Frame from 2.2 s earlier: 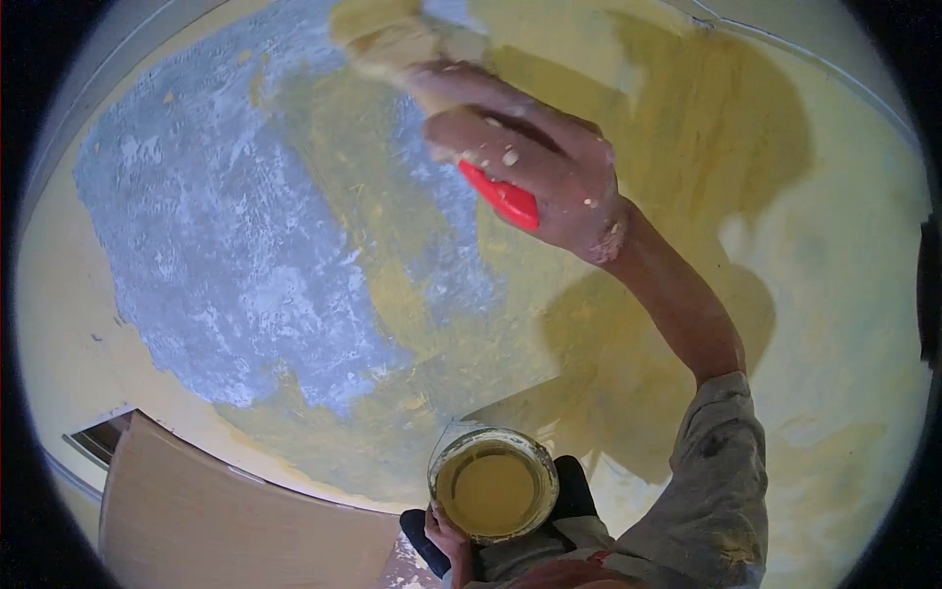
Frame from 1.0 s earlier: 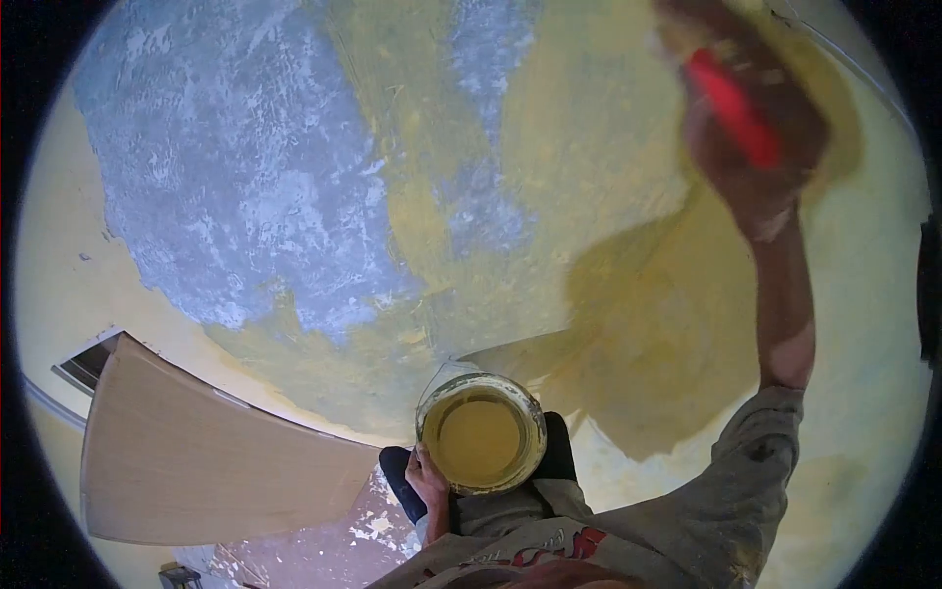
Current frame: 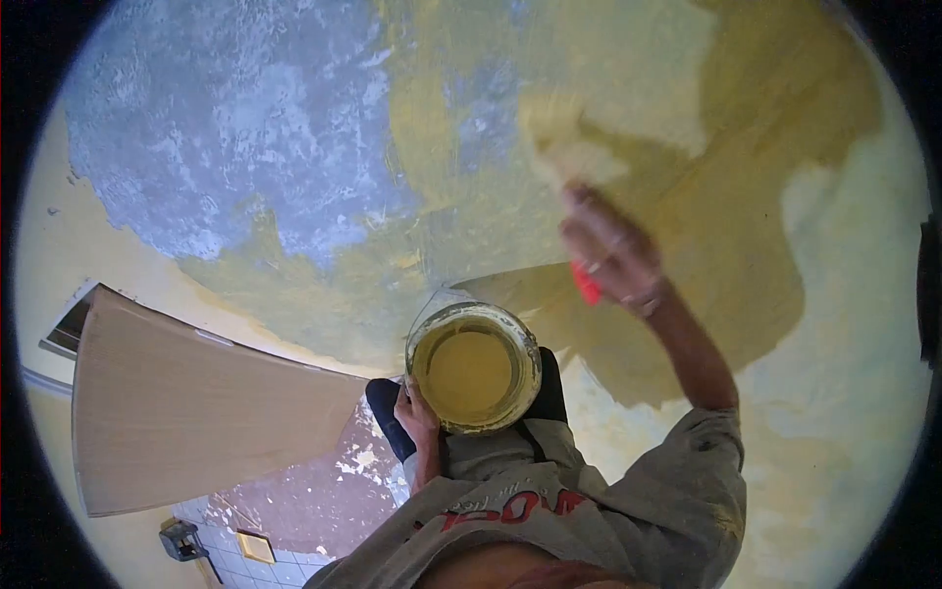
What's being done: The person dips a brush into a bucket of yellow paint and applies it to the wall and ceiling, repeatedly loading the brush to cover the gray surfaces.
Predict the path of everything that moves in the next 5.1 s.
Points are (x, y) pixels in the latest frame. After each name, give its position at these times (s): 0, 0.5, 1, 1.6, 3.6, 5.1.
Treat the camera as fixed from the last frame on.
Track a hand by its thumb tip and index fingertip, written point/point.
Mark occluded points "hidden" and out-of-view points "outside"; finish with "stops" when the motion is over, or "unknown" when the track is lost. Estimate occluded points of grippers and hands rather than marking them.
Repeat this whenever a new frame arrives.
paintbrush with red handle: (567, 184) (566, 127) (480, 267) (493, 278) outside (467, 365)
right hand: (570, 244)/(567, 217) (564, 196)/(561, 180) (497, 293)/(483, 276) (508, 320)/(500, 303) outside (474, 356)/(478, 354)

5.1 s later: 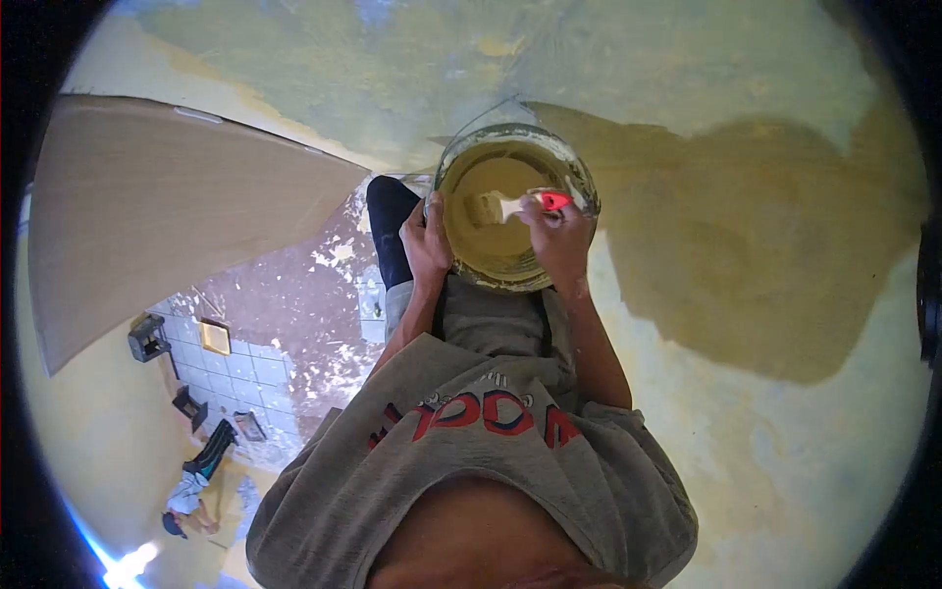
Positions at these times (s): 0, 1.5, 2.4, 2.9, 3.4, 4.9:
paintbrush with red handle: (515, 206) (531, 202) (663, 170) hidden hidden hidden
right hand: (529, 200)/(532, 198) (551, 195)/(550, 196) (721, 210)/(706, 194) unknown

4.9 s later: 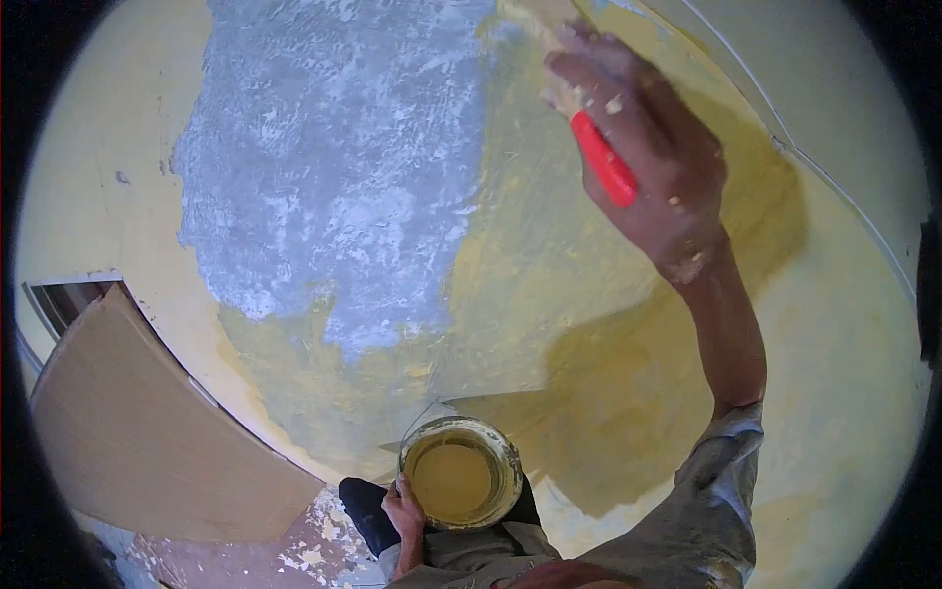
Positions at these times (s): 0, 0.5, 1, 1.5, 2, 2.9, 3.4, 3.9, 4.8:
paintbrush with red handle: (562, 74) (614, 153) (740, 134) (657, 220) (710, 118) (575, 91) (609, 97) (704, 114) (694, 127)
right hand: (593, 110)/(557, 69) (623, 189)/(619, 142) (738, 149)/(746, 122) (666, 240)/(680, 229) (701, 136)/(706, 111) (577, 128)/(577, 100) (628, 98)/(636, 66) (694, 136)/(697, 108) (709, 156)/(705, 131)

